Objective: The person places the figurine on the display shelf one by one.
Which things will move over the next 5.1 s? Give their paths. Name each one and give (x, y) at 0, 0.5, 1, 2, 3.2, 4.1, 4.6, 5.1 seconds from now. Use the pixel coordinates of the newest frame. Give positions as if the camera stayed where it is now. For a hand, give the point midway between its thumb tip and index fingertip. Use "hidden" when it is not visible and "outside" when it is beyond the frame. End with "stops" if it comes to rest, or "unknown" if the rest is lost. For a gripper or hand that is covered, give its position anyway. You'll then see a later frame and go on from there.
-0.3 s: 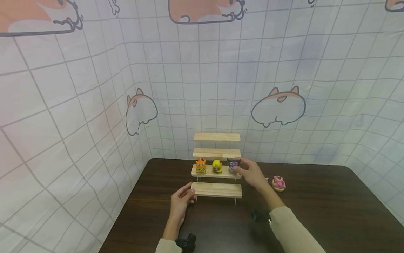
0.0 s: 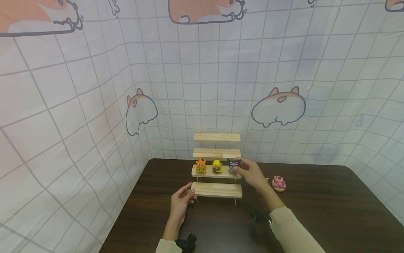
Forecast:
right hand: (231, 162) (231, 162) (235, 163) (281, 176) (276, 178) stops

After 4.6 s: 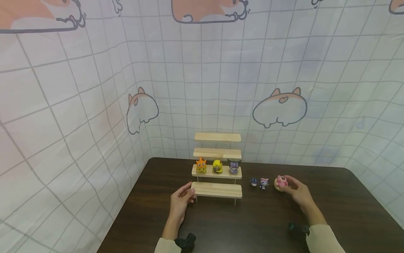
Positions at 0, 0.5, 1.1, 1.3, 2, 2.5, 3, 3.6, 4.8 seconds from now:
pink bear figurine: (281, 183) (281, 183) (281, 183) (281, 183) (272, 185) (263, 186) (251, 187) (237, 187) (212, 187)
right hand: (278, 178) (278, 179) (278, 178) (277, 178) (270, 181) (261, 183) (249, 184) (235, 184) (211, 183)

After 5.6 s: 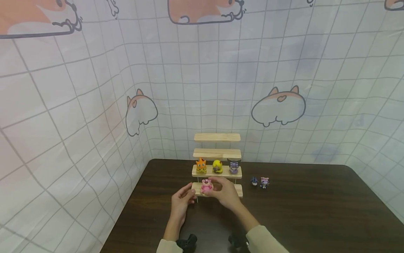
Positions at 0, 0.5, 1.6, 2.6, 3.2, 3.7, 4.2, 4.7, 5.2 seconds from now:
right hand: (206, 183) (205, 183) (205, 183) (206, 184) (235, 186) (263, 178) (269, 179) (265, 179) (262, 178)

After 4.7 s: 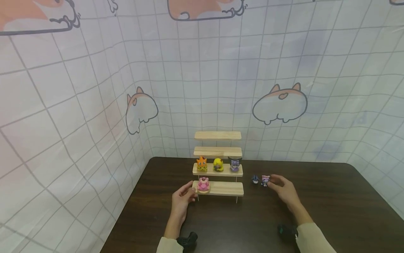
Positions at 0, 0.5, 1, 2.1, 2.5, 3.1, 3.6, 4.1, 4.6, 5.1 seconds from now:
small lilac figurine with pink bow: (266, 181) (266, 180) (266, 180) (268, 179) (271, 178) (264, 178) (254, 180) (241, 181) (229, 182) (222, 183)
right hand: (266, 177) (263, 176) (262, 177) (266, 174) (268, 173) (261, 174) (250, 176) (239, 177) (227, 179) (220, 179)

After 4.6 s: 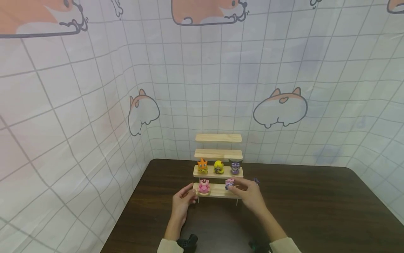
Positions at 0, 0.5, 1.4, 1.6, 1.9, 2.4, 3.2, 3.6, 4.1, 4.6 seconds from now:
small lilac figurine with pink bow: (229, 184) (223, 185) (220, 187) stops
right hand: (227, 181) (221, 181) (218, 181) (218, 182) (218, 182) (218, 182) (224, 184) (243, 184) (256, 180) (254, 179)

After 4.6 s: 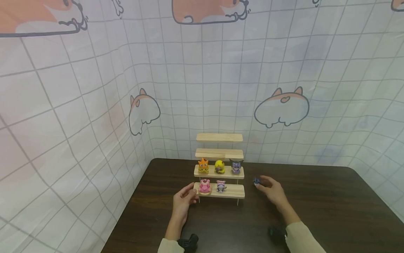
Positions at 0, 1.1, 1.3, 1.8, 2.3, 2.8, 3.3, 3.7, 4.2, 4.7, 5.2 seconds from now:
tiny dark blue figurine: (256, 181) (256, 181) (257, 182) (256, 182) (258, 182) (257, 185) (254, 183) (249, 184) (243, 187) (239, 188) (237, 188)
right hand: (255, 178) (253, 178) (253, 178) (253, 178) (253, 178) (253, 181) (251, 180) (245, 180) (239, 183) (236, 184) (234, 185)

